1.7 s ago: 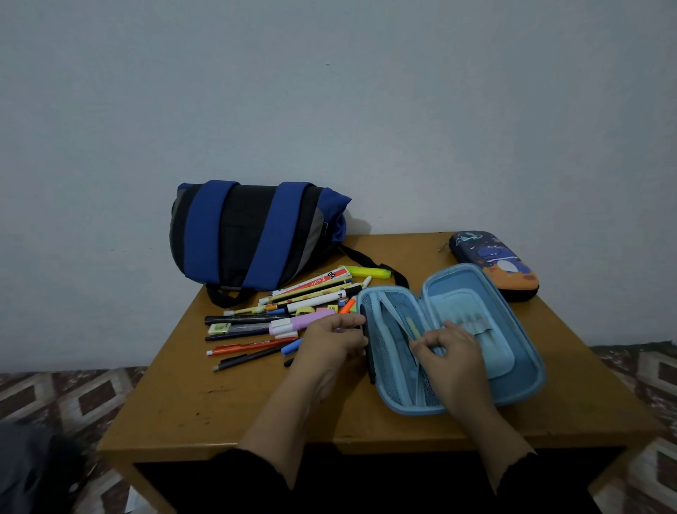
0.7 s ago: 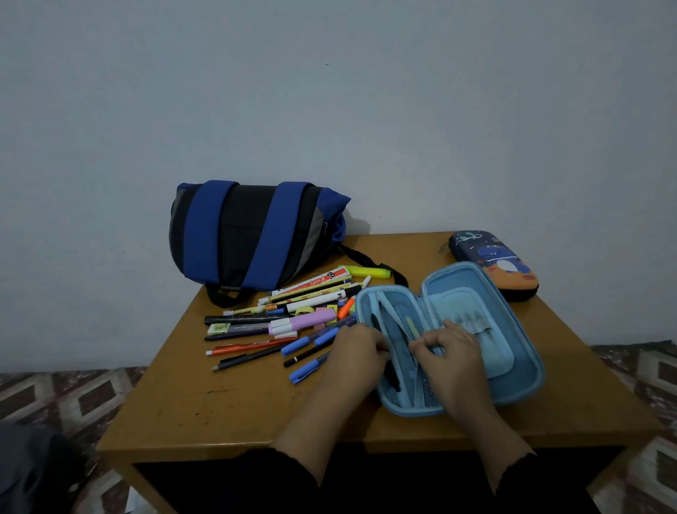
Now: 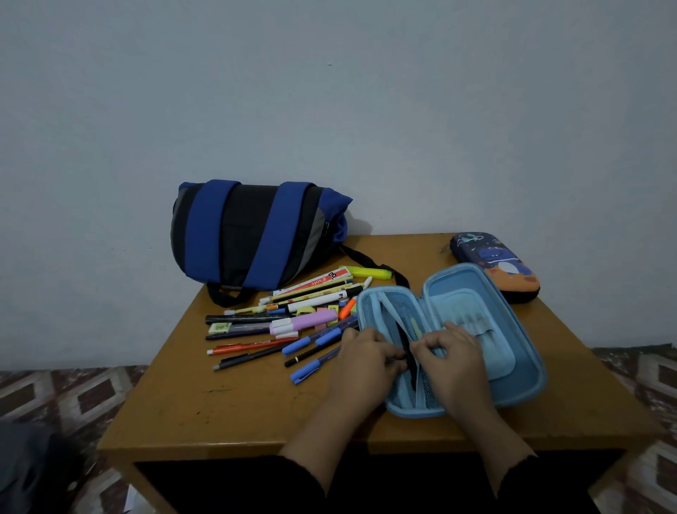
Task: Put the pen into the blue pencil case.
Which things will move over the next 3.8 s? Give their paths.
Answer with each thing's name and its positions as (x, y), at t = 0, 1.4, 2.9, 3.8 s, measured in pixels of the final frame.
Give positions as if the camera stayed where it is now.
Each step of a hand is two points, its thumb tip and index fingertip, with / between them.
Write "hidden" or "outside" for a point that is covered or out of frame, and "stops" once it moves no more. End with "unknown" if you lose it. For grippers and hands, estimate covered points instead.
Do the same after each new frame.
light blue pencil case: (446, 342) (449, 350) stops
blue capped pen: (324, 358) (334, 336) (477, 328) (489, 345)
left hand: (405, 353)/(406, 340) (318, 337)/(321, 335) (448, 312)/(463, 307) (402, 294)/(416, 282)
right hand: (412, 346)/(415, 353) (453, 326)/(444, 320) (512, 334)/(511, 326) (516, 336)/(512, 327)

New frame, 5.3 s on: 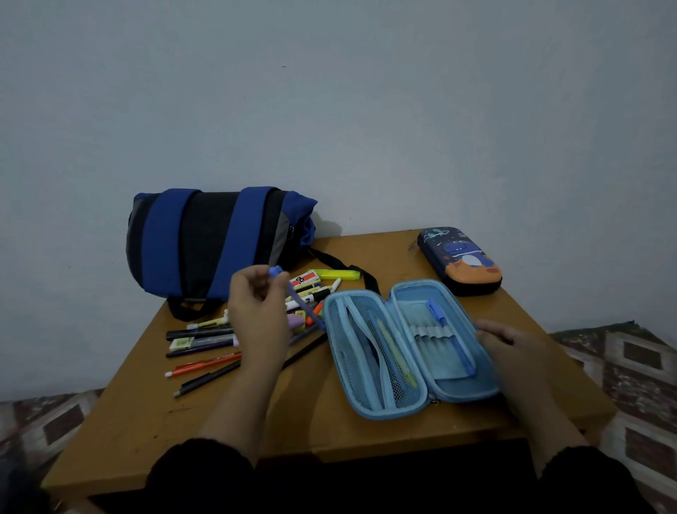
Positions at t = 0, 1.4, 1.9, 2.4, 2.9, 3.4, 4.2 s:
blue capped pen: (297, 298) (448, 339) stops
blue capped pen: (302, 336) (302, 336) (302, 336) (302, 336) (291, 341) (340, 301) (414, 296)
left hand: (281, 273)/(273, 268) (434, 307)/(418, 306) (418, 305)/(418, 296) (287, 328)/(293, 322) (277, 340)/(277, 333) (303, 295)/(316, 286) (401, 277)/(393, 270)

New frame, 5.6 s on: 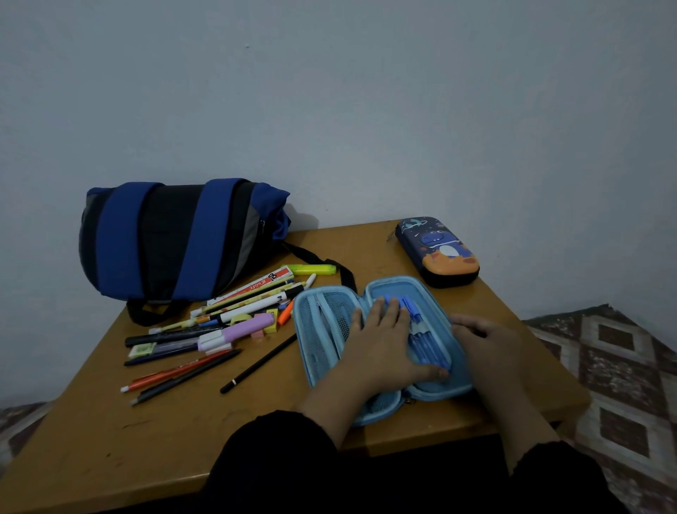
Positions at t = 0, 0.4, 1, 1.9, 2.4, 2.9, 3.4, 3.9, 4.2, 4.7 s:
blue capped pen: (415, 338) (414, 339) (387, 335) stops
black pencil with white band: (261, 362) (261, 362) (272, 352) (307, 360) (324, 364) (327, 362) (328, 376) (326, 371) hidden hidden
red pen: (177, 371) (177, 371) (177, 371) (177, 371) (177, 371) (177, 371) (177, 371) (177, 371) (177, 371) (139, 385)
black pen with gray end: (187, 376) (187, 376) (187, 376) (187, 376) (187, 376) (187, 376) (187, 376) (187, 376) (187, 376) (207, 364)
left hand: (446, 370)/(406, 299) (446, 370)/(407, 302) (267, 339)/(270, 321) (320, 336)/(327, 338) (330, 341)/(335, 338) (340, 344)/(334, 336) (345, 372)/(345, 346) (348, 362)/(339, 329) (330, 351)/(331, 334) (204, 356)/(203, 339)
right hand: (456, 324)/(449, 316) (457, 323)/(449, 315) (457, 322)/(451, 315) (451, 321)/(446, 316) (339, 352)/(353, 367) (345, 343)/(357, 366) (355, 341)/(370, 364) (355, 340)/(369, 361) (347, 342)/(357, 360) (346, 342)/(359, 362)

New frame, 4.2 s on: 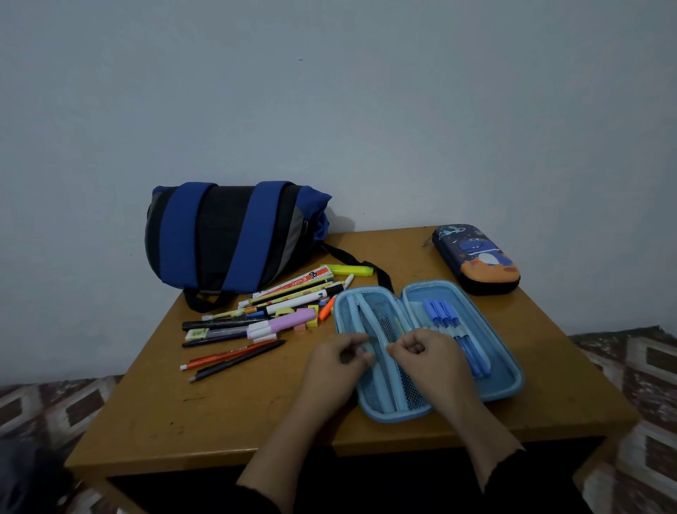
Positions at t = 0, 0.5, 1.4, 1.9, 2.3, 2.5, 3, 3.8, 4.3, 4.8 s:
red pen: (228, 354) (202, 363) (265, 351) (281, 352) (278, 357) (276, 354) (275, 322) (383, 306) (409, 289) (428, 317)
black pen with gray end: (238, 360) (261, 349) (285, 354) (295, 357) stops
left hand: (371, 347)/(371, 332) (253, 343)/(252, 328) (261, 347)/(260, 338) (276, 351)/(271, 333) (280, 359)/(280, 341) (275, 359)/(278, 342) (256, 321)/(254, 310) (350, 297)/(357, 293) (389, 263)/(381, 255) (421, 287)/(413, 285)
right hand: (388, 340)/(398, 357) (387, 339)/(399, 360) (388, 341)/(398, 361) (389, 341)/(397, 359) (390, 340)/(397, 360) (400, 329)/(406, 347) (489, 323)/(491, 319) (497, 337)/(489, 329) stops

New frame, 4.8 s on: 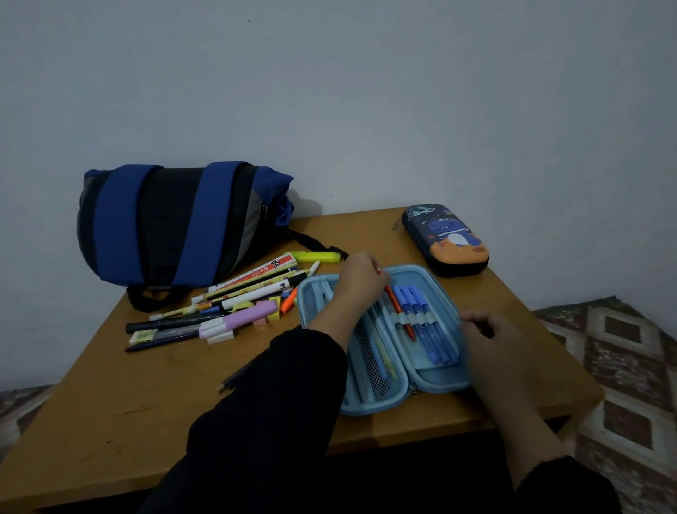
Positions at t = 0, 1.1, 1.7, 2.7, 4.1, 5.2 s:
red pen: (396, 304) (406, 328) stops
black pen with gray end: (238, 375) hidden (257, 318) (373, 285) (393, 318) (398, 331)
left hand: (388, 272)/(380, 271) (327, 291)/(321, 268) (236, 332)/(249, 305) (370, 284)/(374, 290) (359, 303)/(394, 279) (371, 313)/(398, 285)

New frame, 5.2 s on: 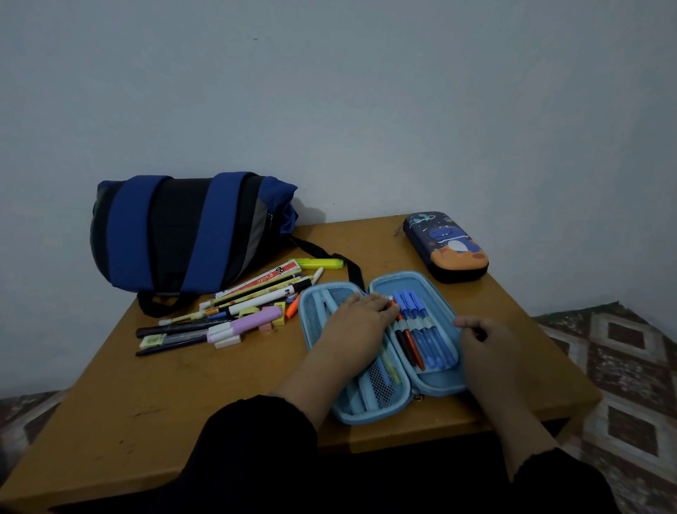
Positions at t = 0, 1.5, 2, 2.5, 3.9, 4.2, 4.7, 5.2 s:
purple highlighter: (245, 323) (238, 322) (239, 312) (317, 311) (403, 305) (358, 284) (376, 262) (398, 273)
left hand: (373, 318)/(399, 290) (241, 318)/(242, 300) (234, 318)/(243, 296) (310, 315)/(332, 286) (386, 304)/(403, 293) (340, 294)/(355, 271) (364, 255)/(352, 246) (392, 268)/(391, 267)
right hand: (469, 331)/(452, 322) (421, 326)/(418, 317) (431, 328)/(430, 314) (467, 329)/(450, 315) (453, 333)/(445, 335) (447, 321)/(439, 331) stops

